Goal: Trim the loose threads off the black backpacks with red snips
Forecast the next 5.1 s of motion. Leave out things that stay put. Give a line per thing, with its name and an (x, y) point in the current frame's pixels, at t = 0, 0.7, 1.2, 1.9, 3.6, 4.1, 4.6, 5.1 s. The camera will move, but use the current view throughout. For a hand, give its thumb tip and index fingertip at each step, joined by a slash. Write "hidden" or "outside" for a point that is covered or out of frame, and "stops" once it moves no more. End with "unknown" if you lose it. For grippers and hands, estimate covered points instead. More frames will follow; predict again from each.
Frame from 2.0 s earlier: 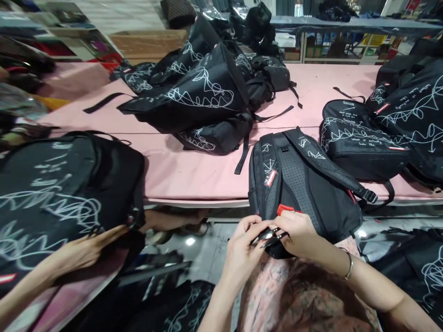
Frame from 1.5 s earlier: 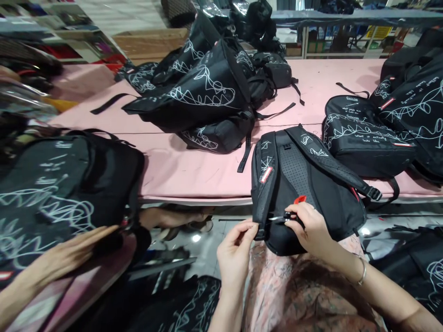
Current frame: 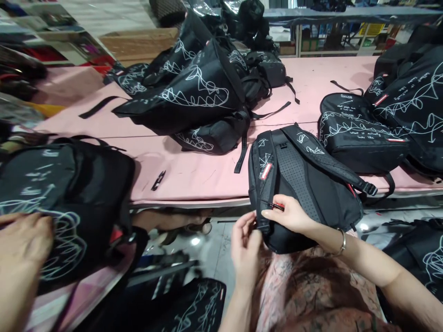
red thread snips: (276, 205) (271, 190) (270, 196) (271, 199) (274, 196) (295, 212) (289, 215) (288, 212)
left hand: (246, 230)/(252, 220) (241, 222)/(233, 213) (244, 217)/(247, 212) (250, 218)/(253, 214) unknown
right hand: (265, 214)/(269, 212) (266, 194)/(265, 191) (269, 203)/(266, 201) (268, 207)/(265, 207) (267, 201)/(271, 204) (292, 213)/(288, 210) (287, 224)/(284, 221) (289, 219)/(285, 221)

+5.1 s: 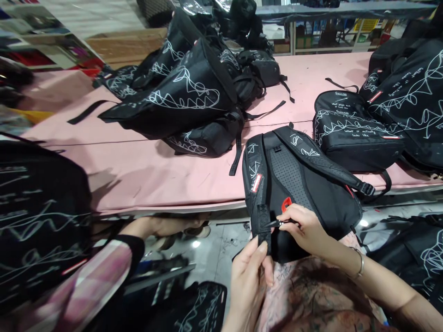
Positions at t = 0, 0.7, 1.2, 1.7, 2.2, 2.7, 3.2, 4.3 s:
red thread snips: (281, 216) (295, 221) (297, 213) (290, 221) (308, 207) (289, 196) (274, 191) (271, 191)
black backpack with white scribbles: (300, 192) (302, 192) (302, 192) (301, 192) (299, 193) (292, 199) (284, 203) (282, 204)
left hand: (268, 241)/(272, 232) (281, 247)/(288, 255) (268, 244)/(266, 236) (272, 245)/(271, 237) (150, 264)/(182, 285) (258, 201)/(259, 194) (258, 208)/(258, 200) (262, 209)/(260, 200)
right hand: (282, 224)/(278, 226) (279, 224)/(287, 228) (294, 227)/(288, 221) (291, 229)/(288, 227) (304, 210)/(302, 209) (291, 202)/(285, 195) (278, 200)/(270, 194) (275, 198)/(270, 198)

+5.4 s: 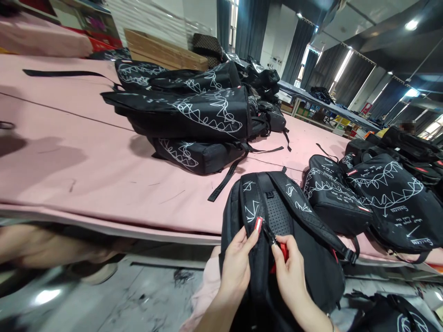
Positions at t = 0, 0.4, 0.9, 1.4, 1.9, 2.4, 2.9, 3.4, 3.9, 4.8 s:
red thread snips: (278, 243) (277, 246) (277, 243) (276, 237) (277, 236) (269, 233) (265, 230) (258, 221) (254, 217) (248, 218)
black backpack with white scribbles: (282, 251) (282, 251) (282, 252) (283, 252) (281, 256) (280, 253) (278, 252) (273, 256) (269, 254) (270, 254)
left hand: (261, 230)/(258, 220) (264, 229)/(260, 218) (267, 231)/(263, 221) (270, 233)/(266, 225) (257, 240)/(256, 228) (252, 244)/(253, 232) (249, 246)/(250, 234) (239, 258)/(239, 233) (236, 255)/(241, 232) (240, 255)/(246, 230)
right hand: (277, 246)/(274, 244) (277, 247)/(274, 244) (276, 244)/(273, 242) (277, 240)/(274, 236) (276, 239)/(273, 237) (273, 235)/(270, 236) (267, 231)/(264, 232) (259, 224)/(257, 225) (255, 220)/(254, 223) (251, 227)/(249, 227)

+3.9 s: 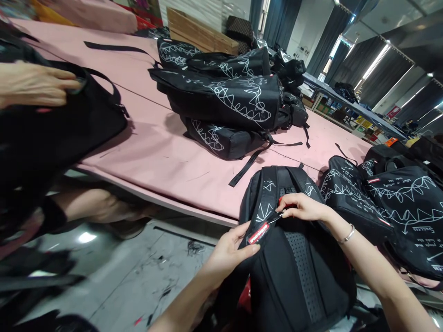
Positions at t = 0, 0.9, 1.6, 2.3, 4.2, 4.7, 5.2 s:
red thread snips: (280, 210) (273, 210) (271, 210) (279, 206) (375, 271) (330, 292) (337, 259)
black backpack with white scribbles: (292, 251) (293, 251) (292, 252) (294, 251) (295, 232) stops
left hand: (262, 245)/(265, 222) (264, 245)/(269, 222) (263, 238)/(264, 223) (260, 228)/(265, 223) unknown
right hand: (280, 214)/(278, 216) (276, 220)/(274, 219) (274, 218)/(271, 216) (282, 218)/(277, 214) (367, 277)/(361, 263) (323, 316)/(313, 286) (335, 247)/(333, 240)

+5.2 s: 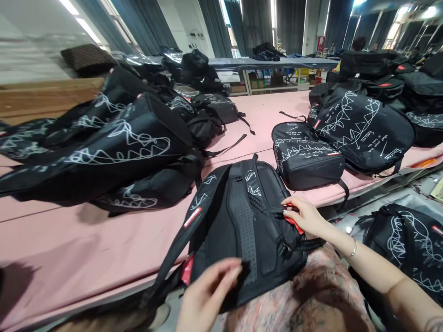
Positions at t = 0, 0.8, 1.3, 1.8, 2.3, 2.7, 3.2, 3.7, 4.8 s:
red thread snips: (292, 219) (288, 218) (296, 245) (293, 233) (277, 227) (289, 208) (285, 245) (282, 216) (289, 241)
black backpack with white scribbles: (242, 231) (246, 233) (241, 233) (238, 234) (236, 237) stops
left hand: (240, 258)/(240, 250) (256, 212)/(259, 222) (275, 246)/(274, 236) (260, 242)/(261, 245) (263, 240)/(266, 243) (238, 239)/(255, 248) (268, 232)/(271, 233) (259, 233)/(263, 236) (262, 222)/(260, 234)
right hand: (287, 211)/(283, 206) (282, 206)/(280, 205) (286, 257)/(283, 250) (287, 243)/(283, 227) (277, 229)/(279, 227) (284, 220)/(281, 214) (282, 245)/(272, 247) (282, 225)/(282, 222) (288, 250)/(283, 253)

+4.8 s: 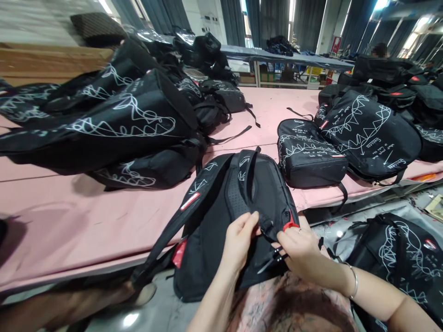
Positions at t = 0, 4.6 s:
black backpack with white scribbles: (232, 225) (241, 221)
left hand: (261, 214)/(258, 227) (287, 237)/(284, 230)

